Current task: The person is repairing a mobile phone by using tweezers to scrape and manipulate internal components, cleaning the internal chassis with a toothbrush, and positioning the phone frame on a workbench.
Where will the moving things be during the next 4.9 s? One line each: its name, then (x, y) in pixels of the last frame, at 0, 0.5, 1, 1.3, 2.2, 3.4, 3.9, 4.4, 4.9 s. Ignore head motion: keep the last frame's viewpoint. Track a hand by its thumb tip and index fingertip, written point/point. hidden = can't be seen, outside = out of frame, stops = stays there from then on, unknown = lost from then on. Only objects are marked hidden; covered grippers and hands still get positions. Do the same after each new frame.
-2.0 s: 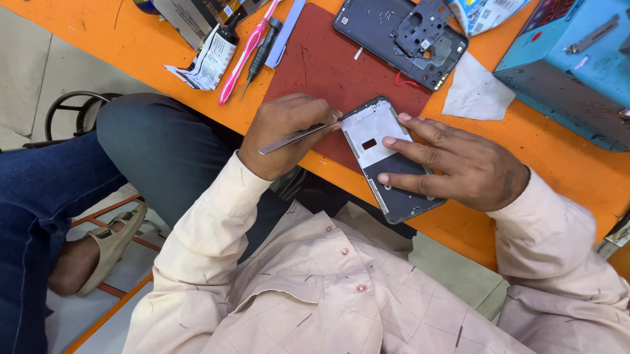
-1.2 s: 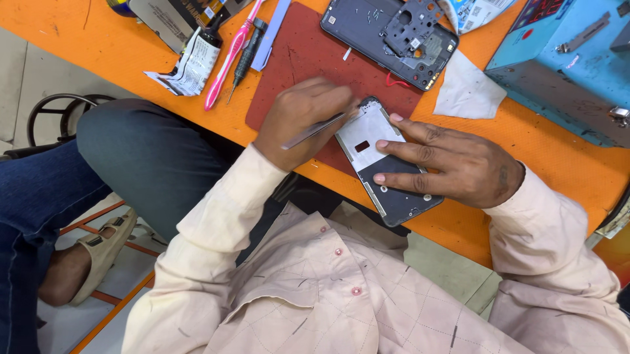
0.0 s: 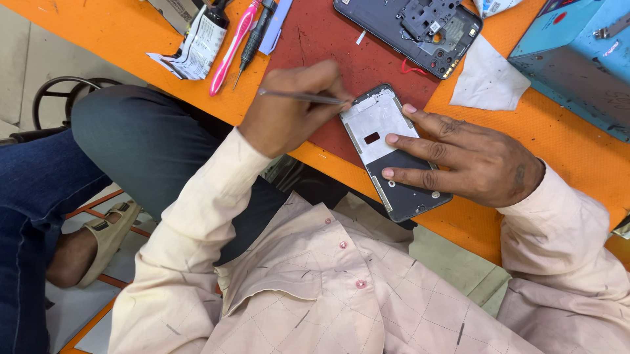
phone frame with silver and black panel: (395, 152) (396, 154) (403, 153) (427, 119) (421, 129) (369, 143) stops
metal tweezers: (305, 97) (342, 67) (309, 74) (287, 147) (373, 216) (256, 150) (278, 160) (262, 148) (289, 176)
left hand: (348, 104)/(330, 95) (375, 92)/(361, 79) (356, 95)/(341, 85) (348, 82)/(344, 61) (384, 148)/(382, 138) (301, 128)/(290, 123) (311, 126)/(300, 129) (310, 123)/(296, 123) (316, 130)/(306, 133)
right hand: (423, 177)/(386, 167) (424, 173)/(387, 166) (424, 173)/(401, 157) (479, 138)/(450, 110) (409, 154)/(438, 88) (401, 164)/(380, 139) (395, 171)/(380, 145) stops

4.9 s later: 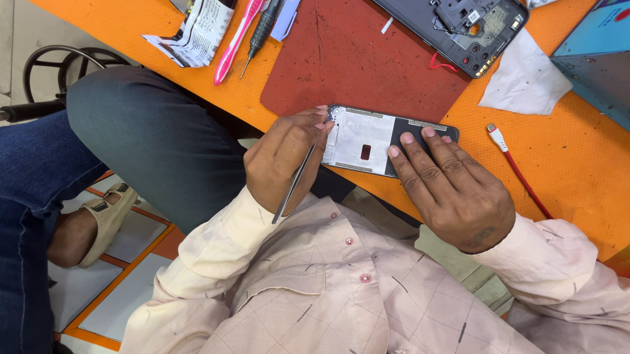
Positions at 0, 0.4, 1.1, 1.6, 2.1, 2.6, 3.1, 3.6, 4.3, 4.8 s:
metal tweezers: (296, 177) (299, 180) (272, 119) (268, 120) (325, 131) (314, 122) (384, 134) (344, 109) (334, 91) (330, 88)
left hand: (327, 127)/(317, 131) (328, 128)/(318, 133) (328, 119)/(318, 114) (322, 121)/(320, 111) (367, 129)/(359, 118) (363, 123)/(354, 112) (417, 133)/(413, 116) (380, 123)/(374, 106) (358, 115)/(347, 96) (355, 113)/(346, 98)

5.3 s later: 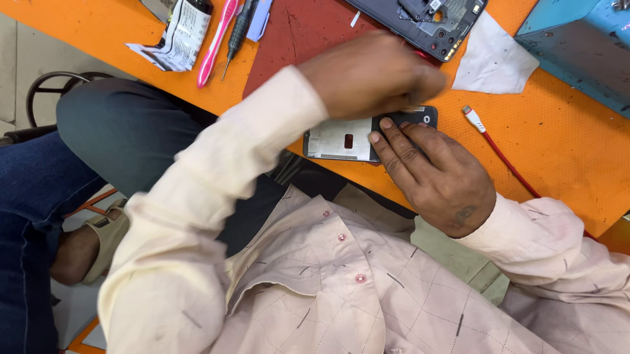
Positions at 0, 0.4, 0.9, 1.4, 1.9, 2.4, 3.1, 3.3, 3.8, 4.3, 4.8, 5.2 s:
metal tweezers: (337, 88) (359, 91) (269, 82) (255, 90) (248, 76) (274, 66) (304, 75) (319, 72) (313, 66) (333, 77) (325, 65) (345, 67)
left hand: (415, 103)/(411, 91) (380, 110)/(378, 94) (333, 93)/(318, 81) (317, 95)/(307, 79) (298, 97)/(289, 78) (308, 105)/(297, 76) (321, 104)/(320, 81) (323, 103)/(322, 82) (329, 103)/(330, 78) (337, 106)/(343, 75) (340, 103)/(342, 75) (354, 103)/(357, 75)

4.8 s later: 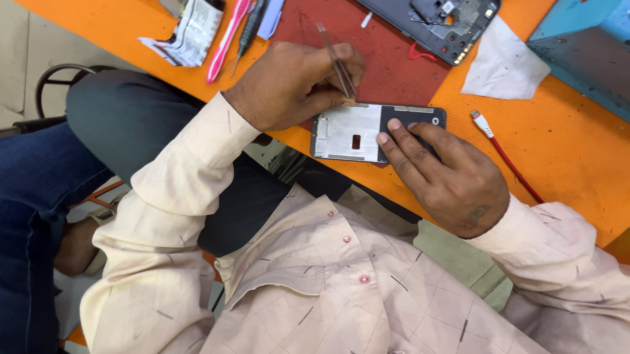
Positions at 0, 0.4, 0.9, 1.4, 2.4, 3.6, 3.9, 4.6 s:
metal tweezers: (337, 63) (356, 65) (358, 62) (366, 60) (413, 56) (461, 67) (369, 64) (276, 47)
left hand: (350, 101)/(353, 74) (364, 102)/(368, 74) (363, 104)/(370, 76) (368, 104)/(375, 74) (406, 99)/(420, 69) (443, 99)/(482, 48) (371, 104)/(381, 74) (307, 99)/(300, 68)

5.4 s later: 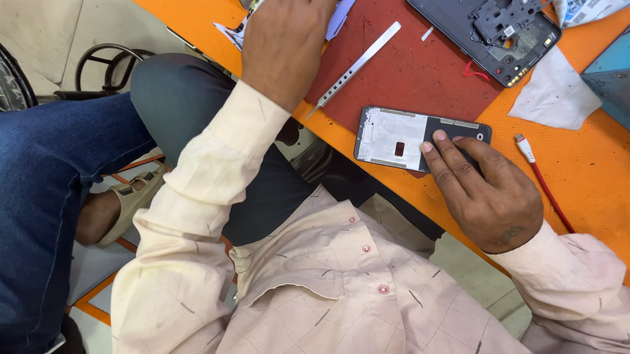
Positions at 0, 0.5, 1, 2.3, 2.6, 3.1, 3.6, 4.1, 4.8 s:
phone frame with silver and black panel: (423, 142) (442, 125) (439, 127) (444, 129) (443, 127) (417, 145) stops
metal tweezers: (354, 69) (354, 69) (354, 69) (354, 69) (367, 59) (352, 69) stops
pink toothbrush: hidden hidden hidden (346, 167) (365, 78) (305, 150) (316, 147) (318, 143) (405, 120)
right hand: (446, 169)/(433, 140) (459, 163)/(452, 131) (453, 165)/(443, 134) (452, 162)/(446, 133) (455, 164)/(449, 134) (449, 169)/(432, 145) (448, 171)/(432, 145) (447, 167)/(433, 141) (442, 165)/(431, 142)

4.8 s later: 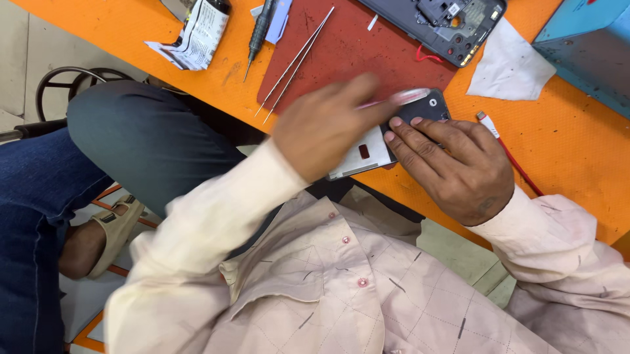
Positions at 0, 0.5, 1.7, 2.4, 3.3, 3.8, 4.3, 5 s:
phone frame with silver and black panel: (382, 137) (384, 133) (384, 134) (372, 186) (393, 190) (391, 192) (383, 187) (445, 104)
pink toothbrush: (366, 108) (268, 158) (283, 141) (308, 132) (310, 149) (324, 143) (297, 188) (333, 143)
left hand: (353, 128)/(390, 99) (265, 170)/(293, 148) (282, 155)/(304, 122) (306, 144)/(331, 113) (309, 162)/(343, 128) (321, 161)/(358, 124) (311, 190)/(340, 172) (379, 168)/(367, 117)
right hand: (407, 152)/(393, 129) (411, 151)/(397, 127) (410, 150)/(396, 128) (405, 160)/(401, 160) (414, 169)/(407, 156) (410, 168)/(409, 161) (409, 165)/(408, 163) (417, 158)/(415, 125)

